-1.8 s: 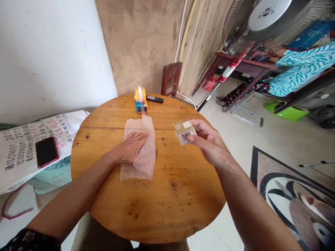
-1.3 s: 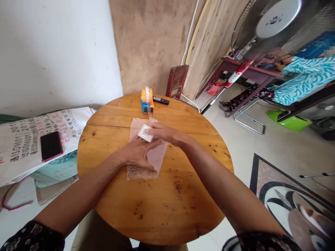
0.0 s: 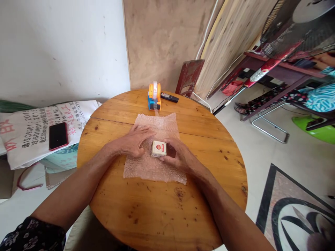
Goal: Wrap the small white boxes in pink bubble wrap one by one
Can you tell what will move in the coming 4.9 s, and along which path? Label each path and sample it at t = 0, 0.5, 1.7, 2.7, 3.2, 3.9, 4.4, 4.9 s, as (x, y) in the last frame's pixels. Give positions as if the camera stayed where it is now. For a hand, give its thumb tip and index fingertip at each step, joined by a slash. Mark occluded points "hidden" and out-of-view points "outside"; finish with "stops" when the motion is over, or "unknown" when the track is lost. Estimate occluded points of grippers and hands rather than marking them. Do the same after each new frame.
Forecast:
pink bubble wrap sheet: (155, 149) (154, 149) (159, 146) (160, 138) (160, 141) (156, 141) (153, 138) (150, 141)
left hand: (141, 150)/(156, 134) (140, 150)/(155, 133) (144, 171)/(149, 173) (157, 146)/(153, 148) (157, 149)/(154, 151) (158, 149)/(155, 144) (150, 145)/(151, 139) (136, 150)/(129, 143)
right hand: (160, 157)/(160, 144) (159, 157)/(159, 142) (160, 155)/(159, 142) (166, 150)/(169, 152) (167, 150)/(171, 154) (168, 151)/(163, 148) (159, 157)/(154, 149) (160, 155)/(151, 148)

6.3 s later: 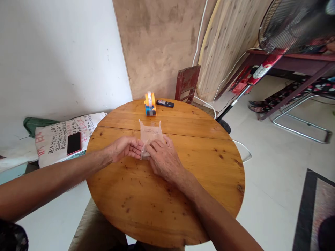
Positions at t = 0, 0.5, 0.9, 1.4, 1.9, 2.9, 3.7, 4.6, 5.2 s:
pink bubble wrap sheet: (150, 141) (158, 143) (158, 144) (156, 144) (151, 142) (151, 139) (151, 140) (153, 145) (154, 143)
left hand: (140, 145)/(143, 146) (148, 151)/(149, 151) (146, 153)/(149, 153) (147, 152)/(152, 151) (149, 152)/(155, 152) (153, 151)/(148, 152) (150, 154)/(148, 152) (149, 155)/(148, 148) (149, 154)/(157, 146)
right hand: (152, 156)/(145, 151) (168, 147)/(162, 145) (165, 148)/(171, 134) (166, 150)/(166, 135) (153, 143)/(157, 134) (158, 151)/(153, 131) (158, 142)/(154, 130) (156, 137)/(154, 140) (161, 130)/(163, 127)

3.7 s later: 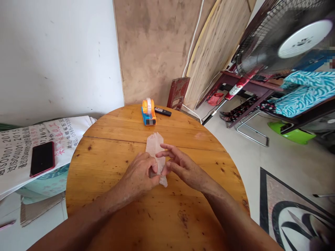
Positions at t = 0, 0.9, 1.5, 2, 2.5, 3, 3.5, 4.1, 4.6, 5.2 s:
pink bubble wrap sheet: (157, 158) (158, 161) (158, 159) (158, 160) (157, 159) (158, 156) (158, 161) (156, 176) (155, 178) (155, 168)
left hand: (156, 174)/(154, 173) (155, 175)/(155, 168) (155, 175)/(164, 164) (156, 176)/(164, 164) (156, 176)/(162, 165) (155, 174)/(161, 165) (153, 176)/(156, 167) (154, 174)/(155, 157) (147, 182)/(155, 171) (154, 163)/(152, 166)
right hand: (168, 161)/(160, 145) (159, 151)/(156, 153) (163, 142)/(164, 138) (154, 142)/(160, 142) (154, 139)/(158, 142) (156, 139)/(162, 141) (160, 153)/(164, 154) (162, 183)/(158, 185) (161, 189)/(152, 192) (159, 166)/(155, 152)

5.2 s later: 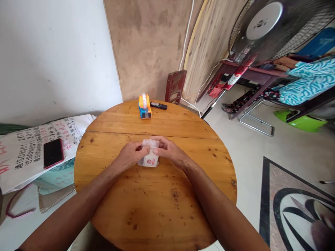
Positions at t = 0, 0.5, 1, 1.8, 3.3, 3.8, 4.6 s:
small white box with red print: (151, 160) (149, 158) (147, 156) stops
left hand: (149, 150)/(147, 153) (149, 148)/(148, 149) (148, 151)/(145, 140) (149, 150)/(147, 140) (148, 149)/(147, 142) (147, 149)/(147, 147) (147, 148)/(147, 149)
right hand: (152, 151)/(150, 141) (151, 151)/(151, 138) (152, 150)/(151, 136) (155, 145)/(152, 138) (149, 150)/(147, 152) (151, 152)/(147, 154) (151, 153)/(147, 155)

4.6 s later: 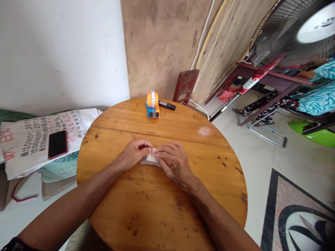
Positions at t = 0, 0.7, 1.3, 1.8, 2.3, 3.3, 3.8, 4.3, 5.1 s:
right hand: (158, 156)/(153, 158) (158, 155)/(153, 157) (165, 156)/(159, 152) (157, 161)/(154, 142) (157, 162)/(154, 142) (158, 151)/(156, 154) (158, 157)/(156, 154) (162, 155)/(157, 153) (159, 150)/(155, 152)

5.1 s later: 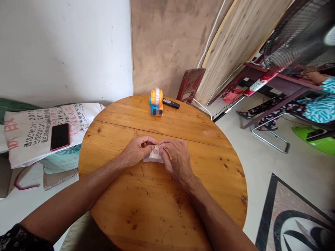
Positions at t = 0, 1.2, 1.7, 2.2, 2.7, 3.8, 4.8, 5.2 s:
left hand: (156, 148)/(157, 145) (155, 148)/(154, 148) (155, 147)/(155, 147) (153, 146)/(155, 138) (154, 152)/(158, 141) (155, 150)/(158, 139) (154, 150)/(157, 138) (155, 151)/(154, 136)
right hand: (162, 148)/(157, 150) (163, 158)/(160, 143) (160, 160)/(157, 141) (157, 160)/(156, 152) (160, 149)/(158, 151) (159, 151)/(156, 154) (161, 151)/(156, 152) (162, 150)/(157, 148)

